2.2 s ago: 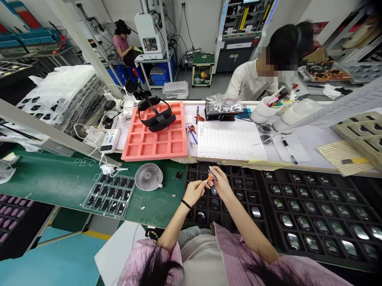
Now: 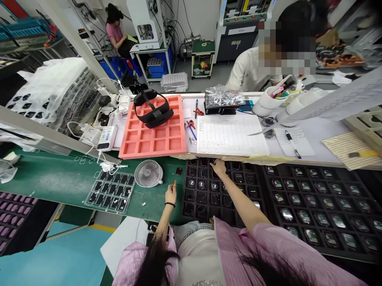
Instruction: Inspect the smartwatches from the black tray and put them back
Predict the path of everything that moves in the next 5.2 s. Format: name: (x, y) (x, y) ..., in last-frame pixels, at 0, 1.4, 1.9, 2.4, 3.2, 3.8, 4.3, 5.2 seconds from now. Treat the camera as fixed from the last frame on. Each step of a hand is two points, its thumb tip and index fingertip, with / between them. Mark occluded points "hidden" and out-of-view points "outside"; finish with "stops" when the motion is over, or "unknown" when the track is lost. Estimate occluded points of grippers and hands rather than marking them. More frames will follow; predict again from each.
orange pry tool: (175, 184) (206, 178) (177, 179) (171, 187) (210, 178) (209, 180) (208, 178) (171, 187)
purple smartwatch: (214, 163) (211, 177) (217, 163) stops
purple smartwatch: (225, 165) (225, 165) hidden hidden (215, 177) (214, 179) (214, 178) (225, 162)
left hand: (175, 184)/(176, 187) (206, 179)/(206, 189) (182, 179)/(179, 188) (173, 188)/(174, 193) (211, 180)/(210, 190) (210, 181)/(209, 192) (208, 178)/(207, 189) (174, 186)/(175, 191)
right hand: (209, 160)/(212, 161) (205, 169)/(209, 177) (214, 158)/(214, 159) unknown

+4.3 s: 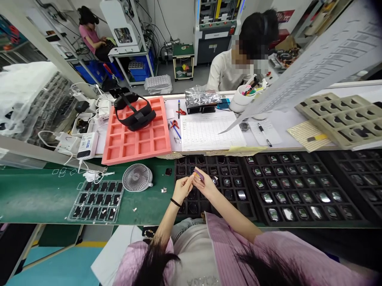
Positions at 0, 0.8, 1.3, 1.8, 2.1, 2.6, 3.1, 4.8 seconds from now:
orange pry tool: (193, 175) (162, 189) (164, 187) (178, 180) (189, 178) (202, 174) (202, 176) (163, 186)
purple smartwatch: (199, 174) (211, 159) stops
purple smartwatch: (221, 160) (221, 160) (221, 161) (220, 160) (219, 161) (207, 173) (206, 175) (223, 159)
left hand: (193, 174)/(194, 185) (164, 188)/(166, 193) (165, 189)/(167, 189) (179, 181)/(181, 181) (188, 181)/(191, 180) (201, 176)/(203, 185) (201, 178)/(201, 186) (165, 187)/(166, 191)
right hand: (195, 167)/(198, 174) (207, 156)/(208, 154) (219, 158)/(222, 157) (218, 156)/(221, 154) (215, 156)/(216, 156) (204, 167)/(204, 170) (202, 166)/(202, 171) unknown

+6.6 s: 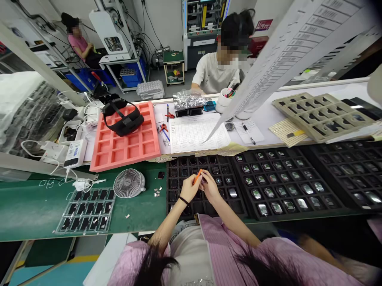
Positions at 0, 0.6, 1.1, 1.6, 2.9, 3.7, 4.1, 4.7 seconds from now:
orange pry tool: (197, 176) (156, 187) (164, 182) (207, 179) (174, 180) (172, 181) (199, 178) (199, 179)
purple smartwatch: (202, 177) (223, 159) stops
purple smartwatch: (226, 169) (226, 168) (226, 167) (211, 177) (217, 172) (222, 171) stops
purple smartwatch: (215, 170) (215, 170) (215, 170) hidden hidden (214, 168) (206, 172) (203, 176)
left hand: (201, 176)/(198, 184) (157, 187)/(159, 192) (164, 183)/(167, 186) (206, 180)/(206, 189) (178, 181)/(176, 189) (172, 182)/(174, 183) (199, 178)/(201, 184) (199, 179)/(200, 188)
right hand: (201, 172)/(201, 174) (221, 154)/(221, 153) (221, 165)/(224, 166) (210, 170)/(209, 171) (214, 167)/(215, 170) (210, 166)/(213, 167) (205, 167)/(203, 167) (200, 168)/(201, 171)

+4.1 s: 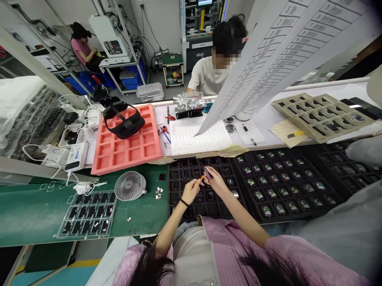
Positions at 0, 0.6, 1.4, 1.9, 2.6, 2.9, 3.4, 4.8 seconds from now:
orange pry tool: (201, 180) (201, 181) (198, 181) (195, 179) (157, 192) (170, 184) (189, 177) (174, 183)
purple smartwatch: (207, 173) (205, 178) (203, 181) (200, 184) (214, 169) (216, 172) (216, 172) hidden
purple smartwatch: (206, 171) (206, 171) (206, 171) (206, 171) (206, 171) (204, 171) (192, 174) (198, 179)
left hand: (200, 179)/(203, 185) (200, 181)/(201, 190) (199, 182)/(199, 192) (200, 180)/(196, 187) (159, 191)/(159, 193) (170, 186)/(174, 187) (188, 177)/(191, 186) (176, 185)/(178, 190)
right hand: (207, 168)/(204, 169) (202, 170)/(203, 172) (200, 170)/(201, 179) (197, 177)/(196, 178) (211, 170)/(210, 169) (199, 169)/(200, 170) (188, 169)/(188, 169) (193, 175)/(197, 173)

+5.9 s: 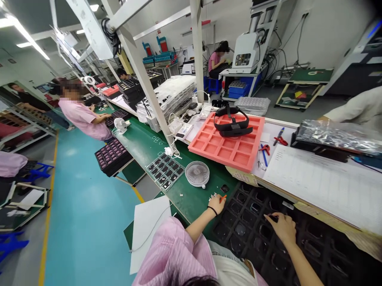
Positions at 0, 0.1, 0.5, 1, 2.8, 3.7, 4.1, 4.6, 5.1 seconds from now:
orange pry tool: (223, 199) (225, 198) (262, 212) (269, 214) (218, 192) (232, 198) (258, 204) (260, 203) (262, 208)
purple smartwatch: (272, 218) (274, 221) (276, 212) (279, 215) (276, 211) hidden hidden hidden hidden
left hand: (225, 199)/(223, 200) (226, 199)/(226, 201) (260, 211)/(261, 218) (273, 214)/(265, 224) (223, 195)/(220, 200) (232, 198)/(233, 201) (259, 203)/(255, 213) (262, 204)/(256, 213) (262, 206)/(254, 218)
right hand: (265, 213)/(272, 216) (267, 216)/(274, 218) (280, 209)/(274, 205) (277, 203)/(274, 209) (268, 205)/(267, 203) (254, 204)/(258, 204) (265, 198)/(260, 196) (267, 194)/(265, 199) (260, 197)/(262, 207)

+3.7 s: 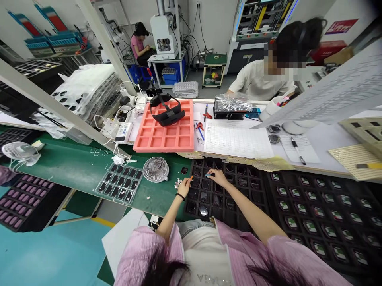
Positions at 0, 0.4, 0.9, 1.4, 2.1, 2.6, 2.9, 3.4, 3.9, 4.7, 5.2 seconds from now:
orange pry tool: (190, 180) (206, 176) (206, 176) (208, 179) (184, 181) (179, 185) (179, 186) (182, 182) (200, 175) (191, 176) hidden
left hand: (190, 179)/(192, 182) (206, 176)/(206, 184) (207, 176)/(207, 185) (207, 178)/(206, 189) (185, 182)/(186, 187) (177, 186)/(178, 188) (178, 186)/(180, 188) (183, 183)/(187, 184) (199, 177)/(200, 187) (196, 176)/(195, 185) unknown
right hand: (206, 176)/(209, 175) (209, 170)/(206, 169) (208, 167)/(208, 171) (205, 171)/(209, 177) (209, 172)/(211, 173) (199, 176)/(201, 175) (195, 175)/(198, 175) (194, 176)/(198, 173) (201, 168)/(201, 170) (195, 172)/(196, 176) (198, 170)/(199, 168)

